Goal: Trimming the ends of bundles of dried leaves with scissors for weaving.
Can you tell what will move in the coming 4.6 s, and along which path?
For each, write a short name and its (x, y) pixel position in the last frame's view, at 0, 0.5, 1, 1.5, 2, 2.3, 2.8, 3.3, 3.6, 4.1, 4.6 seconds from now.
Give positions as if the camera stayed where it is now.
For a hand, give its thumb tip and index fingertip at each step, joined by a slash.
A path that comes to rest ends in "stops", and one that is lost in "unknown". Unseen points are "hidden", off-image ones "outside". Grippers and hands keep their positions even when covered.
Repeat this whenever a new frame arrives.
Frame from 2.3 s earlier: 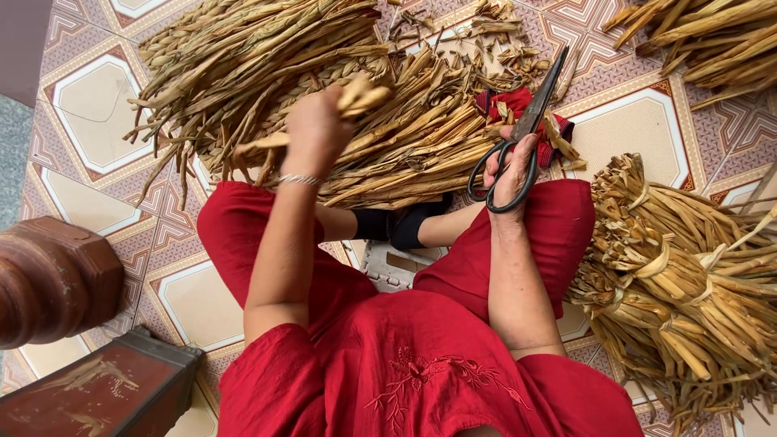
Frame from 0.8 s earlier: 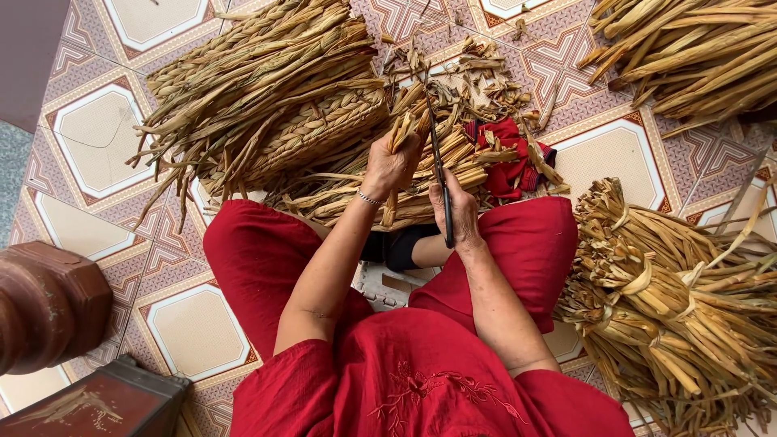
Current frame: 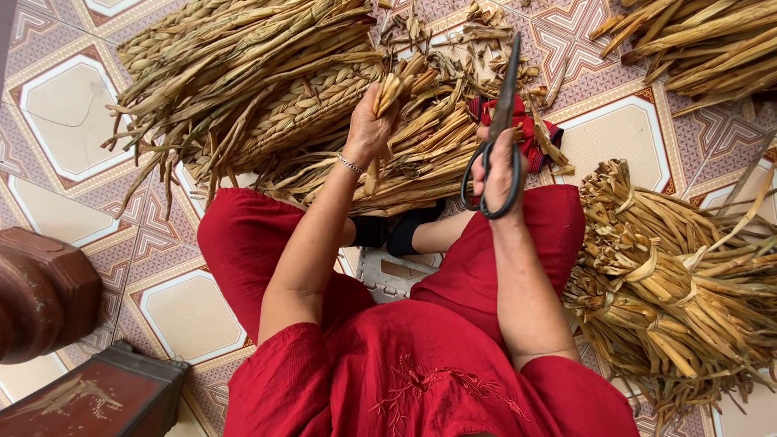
large black scissors: (500, 134) (514, 107) (487, 128) (476, 133) (467, 126) (543, 66) (430, 24) outside outside outside (426, 1)
handful of dried leaf stalks: (385, 112) (406, 110) (434, 78) (432, 80) (428, 78) (409, 57) (392, 13) outside outside outside (384, 9)
low grey plastic stool: (391, 277) (391, 277) (391, 277) (391, 277) (391, 277) (391, 277) (391, 277) (391, 277) (391, 277) (396, 258) (390, 261)
left hand: (401, 102)/(402, 97) (422, 124)/(423, 116) (462, 82)/(461, 75) (463, 77)/(461, 66) (457, 67)/(460, 56) (447, 41)/(450, 15) (429, 14)/outside outside outside (405, 0)/outside (416, 11)/(410, 7)
right hand: (509, 135)/(475, 135) (535, 102)/(492, 109) (495, 131)/(478, 132) (476, 143)/(467, 127) (464, 139)/(461, 143) (543, 59)/(503, 79) (432, 89)/(455, 13) (528, 190)/(523, 198) (515, 209)/(511, 219) (511, 174)/(508, 181) (507, 190)/(506, 194)

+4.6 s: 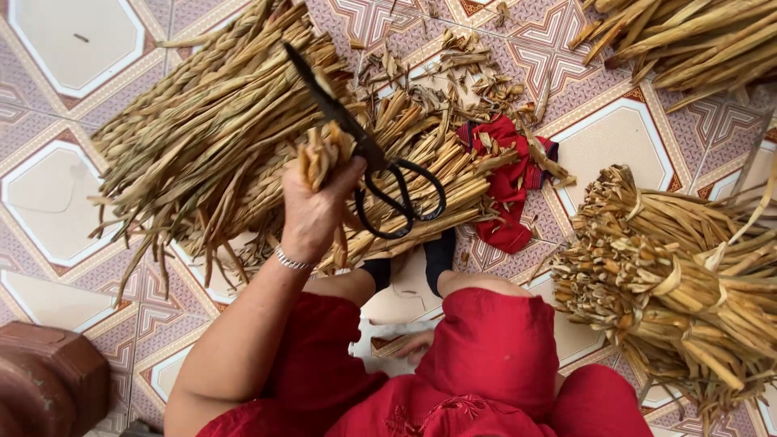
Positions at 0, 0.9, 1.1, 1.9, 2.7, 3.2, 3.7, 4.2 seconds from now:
large black scissors: (368, 152) (435, 241) (513, 229) (595, 327) (454, 321) (457, 307) (580, 286) (569, 280)
handful of dried leaf stalks: (324, 170) (397, 242) (411, 232) (446, 236) (402, 296) (412, 287) (400, 251) (409, 217)
low grey plastic stool: (391, 348) (402, 404) stops
left hand: (359, 165)/(352, 160) (432, 243)/(428, 227) (444, 227)/(439, 221) (467, 247)/(465, 234) (424, 287)/(422, 272) (439, 279)/(436, 268) (431, 249)/(413, 227) (424, 221)/(424, 218)
right hand: (499, 249)/(499, 251) (444, 271)/(470, 236) (507, 249)/(533, 216) (593, 345)/(559, 309) (453, 344)/(451, 294) (453, 325)/(453, 313) (608, 301)/(547, 269) (594, 294)/(534, 268)

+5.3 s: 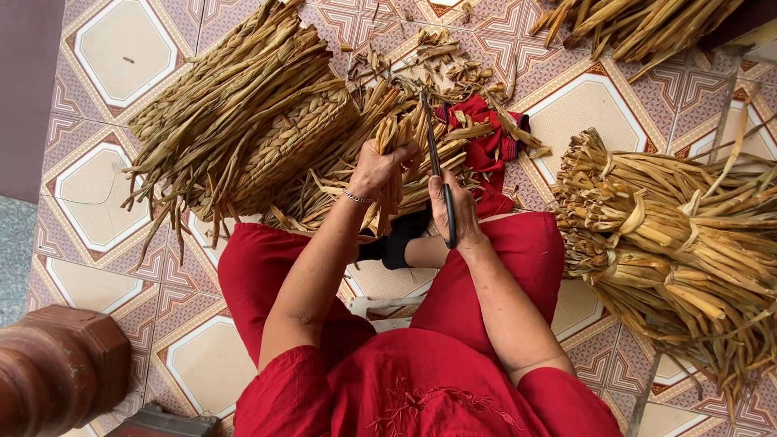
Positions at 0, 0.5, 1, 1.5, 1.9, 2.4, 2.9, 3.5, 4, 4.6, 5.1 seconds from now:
large black scissors: (438, 172) (444, 181) (399, 210) (402, 208) (460, 187) (459, 177) (483, 158) (475, 160) (423, 176) (408, 197) (407, 198)
handful of dried leaf stalks: (391, 158) (319, 113) (123, 182) outside (336, 181) (357, 181) (368, 203) (372, 189) (368, 175) stops
left hand: (415, 146)/(415, 144) (347, 94)/(345, 96) (153, 122)/(140, 119) (202, 172)/(176, 162) (379, 163)/(379, 165) (380, 170)/(374, 168) (394, 210)/(395, 199) (403, 189)/(400, 173) (389, 166)/(387, 152) (379, 161)/(377, 153) (380, 163)/(378, 156)
right hand: (433, 178)/(431, 172) (436, 170)/(435, 191) (388, 218)/(409, 212) (388, 211)/(412, 213) (442, 187)/(458, 204) (452, 179)/(450, 196) (447, 172)/(459, 152) (436, 178)/(453, 155) (415, 194)/(416, 175) (405, 207)/(404, 188) (409, 208)/(399, 196)

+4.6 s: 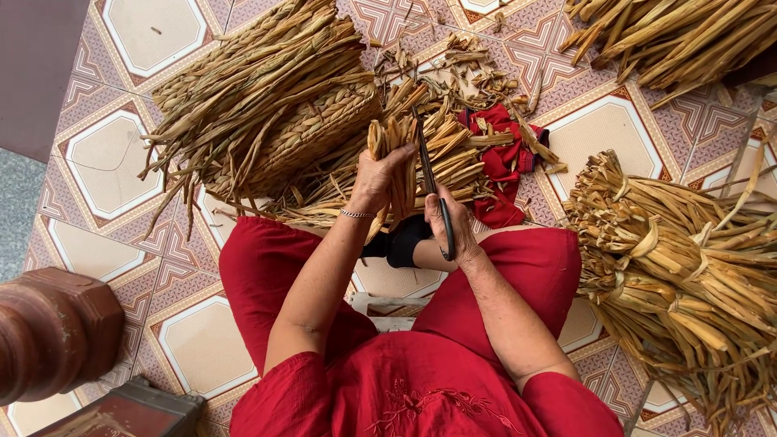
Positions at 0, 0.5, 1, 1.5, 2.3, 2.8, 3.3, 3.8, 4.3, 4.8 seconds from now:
large black scissors: (432, 188) (431, 189) (428, 192) (428, 196) (453, 181) (529, 165) (513, 163) (463, 167) (455, 167) (447, 171)
handful of dried leaf stalks: (391, 158) (393, 158) (392, 158) (388, 159) (387, 158) (426, 133) (435, 126) (409, 150) (413, 157) (410, 144)
left hand: (410, 148)/(408, 140) (410, 150)/(409, 143) (409, 154)/(410, 144) (405, 147)/(405, 141) (399, 147)/(401, 141) (433, 135)/(430, 133) (436, 128)/(437, 128) (429, 147)/(429, 138) (434, 154)/(431, 146) (430, 137)/(427, 132)
right hand: (429, 196)/(428, 180) (433, 198)/(422, 186) (425, 202)/(427, 181) (424, 205)/(431, 182) (460, 186)/(439, 187) (550, 164)/(506, 160) (527, 160)/(492, 163) (465, 168)/(448, 168) (454, 170)/(446, 177) (445, 177)/(441, 176)

